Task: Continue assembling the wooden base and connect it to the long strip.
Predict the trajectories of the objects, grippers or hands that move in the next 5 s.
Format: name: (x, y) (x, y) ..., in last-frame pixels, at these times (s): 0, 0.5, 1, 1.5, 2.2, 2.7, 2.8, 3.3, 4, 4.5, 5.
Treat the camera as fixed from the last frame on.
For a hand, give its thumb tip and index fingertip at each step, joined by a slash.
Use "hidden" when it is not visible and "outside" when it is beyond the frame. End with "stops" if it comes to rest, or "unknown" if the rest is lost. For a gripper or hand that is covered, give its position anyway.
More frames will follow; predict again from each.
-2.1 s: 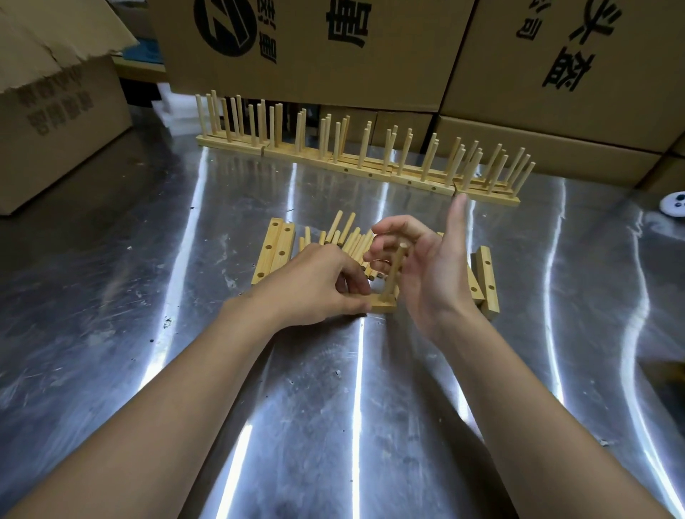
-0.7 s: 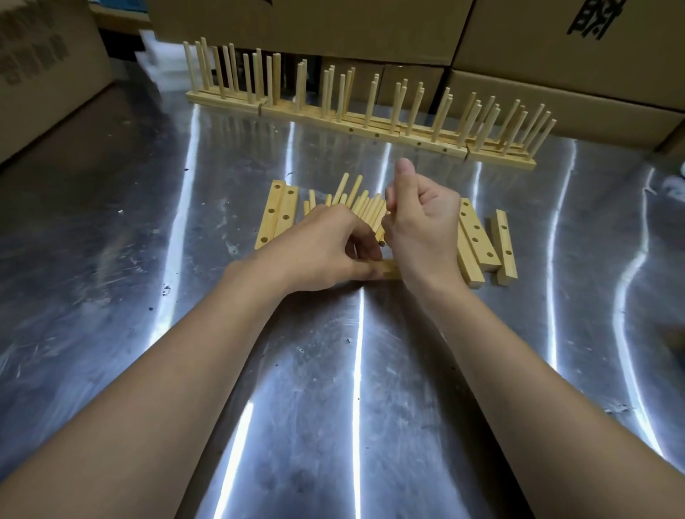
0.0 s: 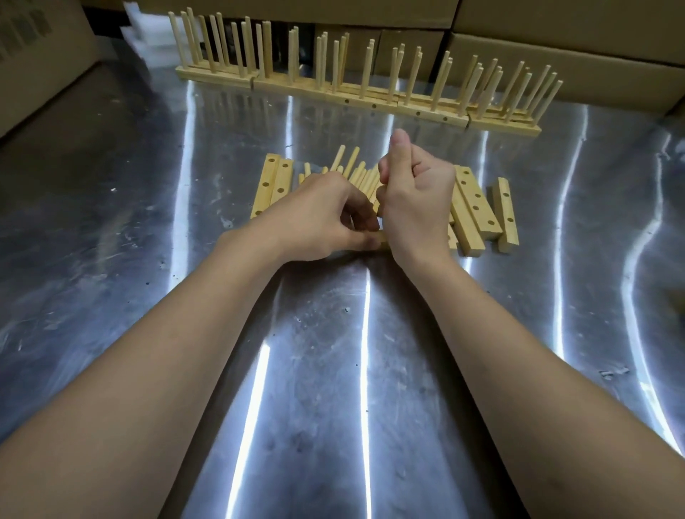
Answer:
three-hole wooden base: (366, 240) (375, 238) (370, 238) (366, 238) (363, 239) (357, 256) (356, 257) (358, 259) (357, 263) (341, 268) (376, 261)
wooden dowel: hidden (401, 206) hidden hidden hidden hidden hidden hidden hidden (386, 211) (345, 191)
left hand: (384, 241)/(373, 235) (379, 239)/(370, 231) (378, 238)/(370, 230) (379, 237)/(368, 231) (387, 120)/(411, 139) (437, 133)/(458, 170) (444, 123)/(459, 181) (417, 163)/(445, 179) (419, 172)/(460, 177) (420, 163)/(427, 162) (352, 201)/(354, 188)
right hand: (400, 137)/(389, 190) (412, 176)/(395, 200) (403, 166)/(409, 188) (403, 171)/(405, 196) (433, 119)/(406, 190) (413, 158)/(398, 189) (415, 151)/(405, 186) (415, 117)/(401, 189) (407, 158)/(411, 190) (404, 113)/(350, 182) (491, 148)/(476, 159)

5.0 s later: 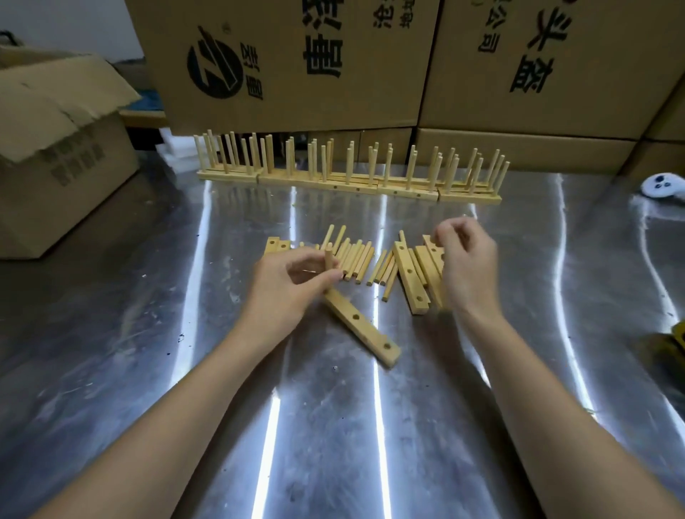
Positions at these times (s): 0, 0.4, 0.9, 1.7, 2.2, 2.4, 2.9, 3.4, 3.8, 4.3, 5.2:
three-hole wooden base: (358, 323) (353, 300) (354, 298) (353, 297) (324, 296) (315, 300) (302, 302) (305, 308) (331, 305) (352, 302) (345, 302)
wooden dowel: (329, 268) (322, 270) (322, 269) (318, 269) (291, 250) (284, 250) (274, 250) (280, 253) (302, 260) (317, 269) (315, 269)
wooden dowel: (391, 281) (391, 281) (391, 281) (391, 281) (391, 281) (391, 281) (391, 281) (386, 290) (388, 291) (378, 248) (358, 276)
three-hole wooden base: (435, 255) (435, 255) (442, 243) (439, 245) (436, 238) stops
left hand: (335, 275)/(336, 265) (331, 278)/(328, 273) (331, 278)/(329, 274) (328, 276)/(325, 274) (302, 251)/(303, 258) (293, 247)/(297, 249) (281, 244)/(288, 250) (287, 247)/(295, 252) (308, 257)/(313, 261) (327, 273)/(326, 271) (325, 275)/(325, 273)
right hand: (442, 227)/(432, 236) (392, 274)/(394, 262) (446, 252)/(448, 245) (435, 263)/(420, 266) (428, 269)/(418, 272) (425, 272)/(415, 274) (401, 277)/(393, 270) (386, 276)/(381, 284) (373, 284)/(393, 295) (374, 255)/(376, 238) (357, 277)/(351, 275)

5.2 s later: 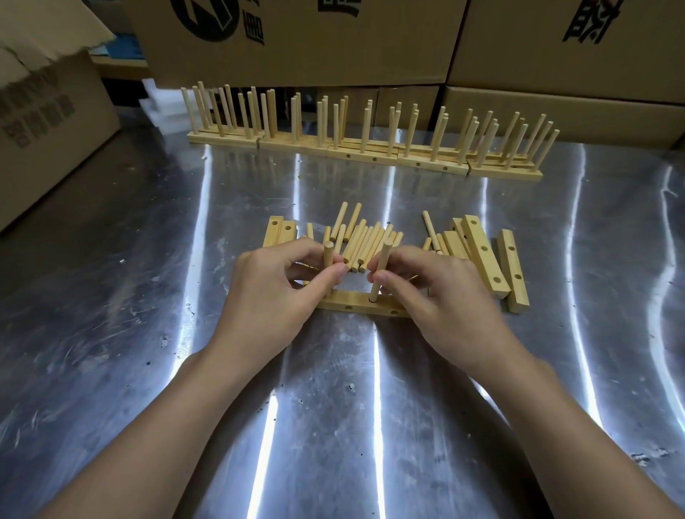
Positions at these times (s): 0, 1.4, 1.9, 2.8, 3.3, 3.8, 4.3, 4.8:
three-hole wooden base: (364, 304) (355, 308) (352, 310) (349, 321) stops
wooden dowel: (327, 262) hidden hidden hidden hidden hidden hidden (303, 267)
wooden dowel: (380, 272) hidden hidden (352, 294) (352, 294) (351, 292) (352, 295) (353, 288)
wooden dowel: hidden hidden hidden hidden (394, 258) (397, 259) (393, 262) (383, 218)
left hand: (340, 270)/(340, 268) (341, 249)/(351, 275) (335, 255)/(323, 275) (309, 253)/(298, 281) (307, 255)/(293, 284) (310, 253)/(299, 284) (308, 257)/(296, 285) (343, 233)/(342, 272)
right hand: (380, 274)/(372, 270) (378, 243)/(375, 266) (374, 246)/(377, 269) (384, 259)/(390, 235) (372, 274)/(387, 251) (376, 278)/(396, 219) (388, 287)/(388, 221) (380, 264)/(415, 145)

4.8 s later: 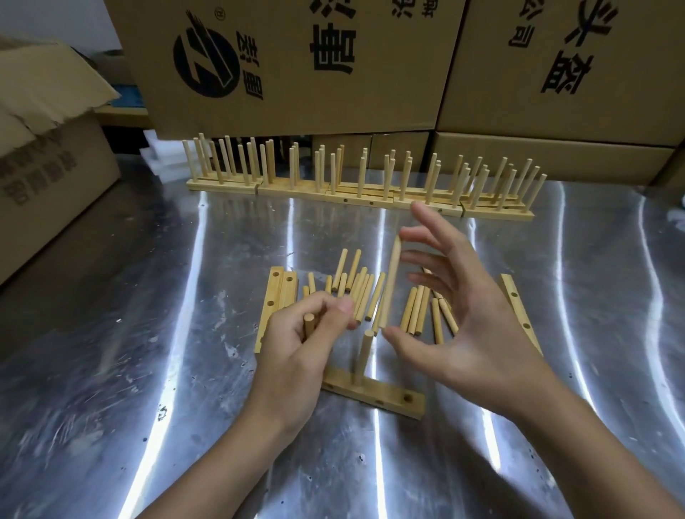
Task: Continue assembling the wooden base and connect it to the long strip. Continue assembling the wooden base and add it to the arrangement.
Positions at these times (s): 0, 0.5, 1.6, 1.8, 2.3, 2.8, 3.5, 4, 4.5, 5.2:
three-hole wooden base: (359, 387) (361, 384) (361, 378) (359, 374) (359, 374) (357, 375) (359, 377) (357, 373) (262, 171) (211, 193)
wooden dowel: (310, 334) (312, 331) (311, 334) (311, 329) (309, 329) (308, 330) (309, 338) (305, 335) (213, 127) (175, 165)
wooden dowel: (363, 357) (367, 353) (364, 351) (364, 348) (363, 347) (361, 347) (363, 347) (363, 342) (263, 141) (208, 171)
wooden dowel: (390, 282) (373, 277) (422, 338) (422, 348) (417, 354) (421, 354) (427, 354) (411, 368) (304, 147) (237, 178)
left hand: (350, 298)/(350, 336) (359, 301)/(377, 317) (321, 298)/(355, 331) (320, 299)/(352, 330) (320, 299)/(352, 330) (313, 305)/(345, 332) (322, 301)/(339, 331) (200, 252)/(242, 263) (180, 260)/(205, 270) (185, 260)/(212, 273)
right hand: (388, 327)/(418, 212) (373, 327)/(390, 218) (446, 290)/(417, 326) (441, 301)/(415, 337) (429, 327)/(403, 343) (413, 328)/(431, 361) (407, 372)/(422, 326) (352, 320)/(359, 322) (251, 113)/(258, 115) (204, 154)/(210, 148)

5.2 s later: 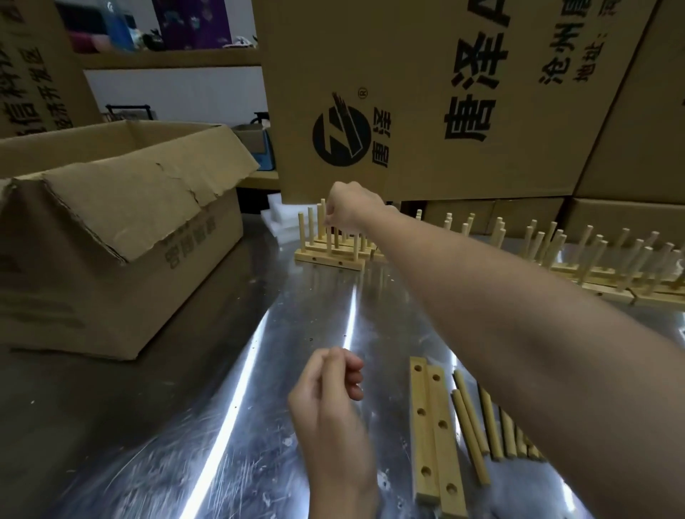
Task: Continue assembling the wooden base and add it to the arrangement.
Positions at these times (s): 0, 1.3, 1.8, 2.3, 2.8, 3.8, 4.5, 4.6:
wooden dowel: hidden hidden hidden hidden hidden (629, 486) (576, 454) (584, 461)
left hand: (338, 354)/(365, 372) (443, 412)/(455, 403) (444, 410)/(463, 416) (447, 405)/(462, 416) (457, 410)/(477, 412) (569, 440)/(583, 444) (560, 440)/(599, 442) (569, 446)/(604, 446)
right hand: (327, 220)/(333, 213) outside (656, 464)/(652, 447) outside outside outside/(649, 377) outside outside

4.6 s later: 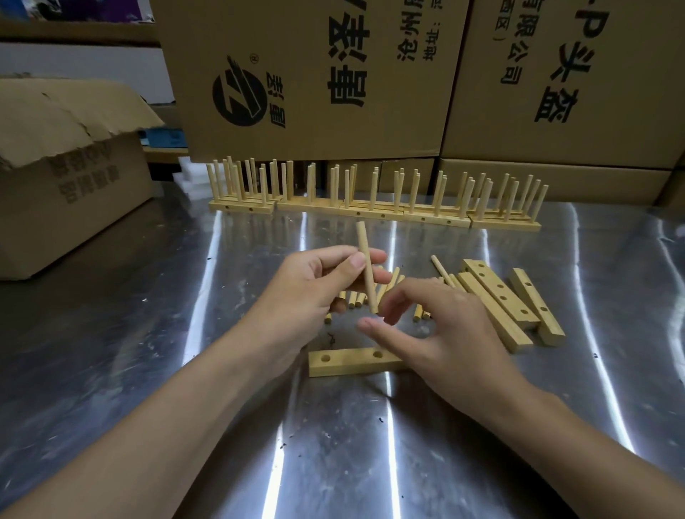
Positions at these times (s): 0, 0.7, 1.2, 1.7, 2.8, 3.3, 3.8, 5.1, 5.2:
three-hole wooden base: (371, 361) (371, 361) (381, 360) (382, 361) (387, 359) (388, 360) (386, 361) stops
wooden dowel: (367, 268) (392, 309) (386, 317) (385, 323) (384, 322) (383, 322) stops
wooden dowel: hidden hidden hidden hidden (470, 312) (471, 322) (473, 299) (434, 317) (434, 320)
left hand: (356, 257)/(380, 258) (391, 305)/(399, 290) (382, 366)/(381, 357) (382, 364)/(378, 357) (382, 364)/(376, 362) (383, 364)/(375, 364) (385, 364)/(379, 357) (379, 358)/(375, 353) (379, 359)/(375, 354)
right hand: (363, 321)/(380, 318) (396, 284)/(384, 269) (394, 295)/(381, 286) (386, 300)/(378, 300) (479, 272)/(471, 276) (458, 290)/(444, 288) (454, 277)/(451, 268) (430, 304)/(436, 284) (431, 311)/(438, 292)

